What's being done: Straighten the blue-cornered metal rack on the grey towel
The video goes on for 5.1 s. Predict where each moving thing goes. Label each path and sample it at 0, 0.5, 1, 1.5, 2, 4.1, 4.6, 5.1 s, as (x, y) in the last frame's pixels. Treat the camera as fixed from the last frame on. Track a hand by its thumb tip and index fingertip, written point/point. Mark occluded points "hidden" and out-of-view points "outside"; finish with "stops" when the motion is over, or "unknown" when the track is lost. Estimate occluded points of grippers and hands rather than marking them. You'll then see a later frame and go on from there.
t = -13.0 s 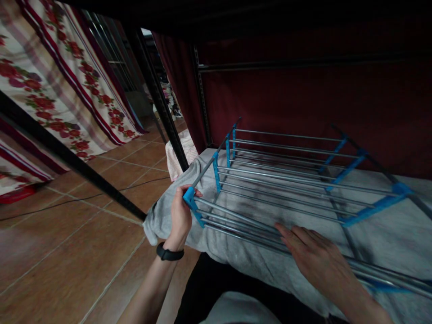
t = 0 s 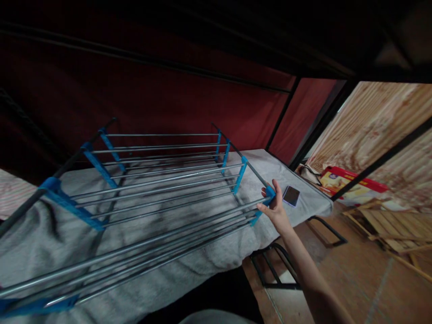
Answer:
metal rack with blue corners: (172, 196) (184, 192) (174, 196) (174, 193) (171, 192) (167, 186) (167, 186) (171, 192)
thin metal rod: (172, 234) (204, 225) (183, 236) (184, 232) stops
right hand: (259, 205)/(274, 181) (269, 186)/(268, 174) unknown

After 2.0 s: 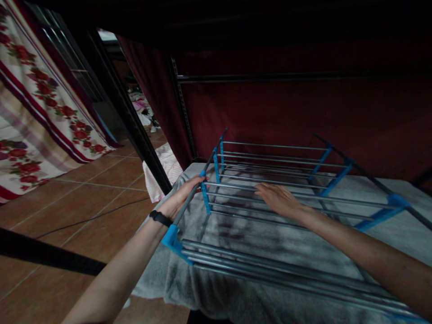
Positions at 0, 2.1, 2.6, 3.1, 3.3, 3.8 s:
metal rack with blue corners: (270, 205) (267, 197) (266, 196) (272, 206) (274, 206) (277, 207)

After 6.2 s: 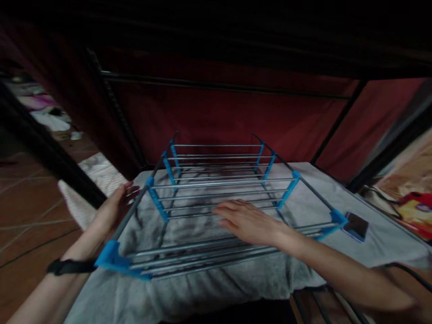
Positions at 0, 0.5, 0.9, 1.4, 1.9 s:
metal rack with blue corners: (221, 198) (220, 208) stops
right hand: (219, 223)/(213, 218) (224, 251)/(218, 243) (226, 253)/(219, 247) stops

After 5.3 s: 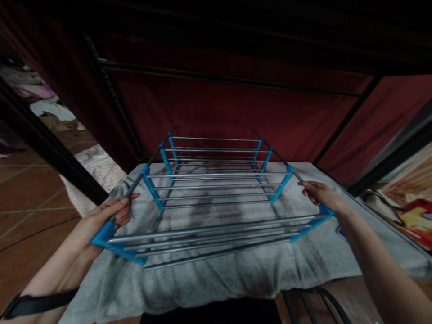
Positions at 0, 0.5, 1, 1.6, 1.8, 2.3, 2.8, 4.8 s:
metal rack with blue corners: (217, 191) (224, 194) (227, 193) (228, 193) (227, 192) (226, 192) (226, 191) (209, 192)
thin metal rod: (223, 227) (233, 233) (222, 233) stops
thin metal rod: (221, 254) (232, 255) (232, 254) (232, 251) (231, 249) (232, 249) (232, 250) (212, 251)
left hand: (132, 205)/(139, 197) (112, 210)/(133, 211) (133, 276)/(135, 265) (144, 275)/(146, 264) (148, 270)/(147, 265) (149, 266)/(148, 264) (149, 265)/(148, 264) (148, 261)/(143, 269)
right hand: (300, 182)/(297, 185) (308, 182)/(301, 188) (286, 276)/(281, 267) (226, 257)/(222, 255) (226, 256)/(223, 254) (227, 257)/(224, 253) (227, 257)/(224, 254) (225, 255)/(224, 249)

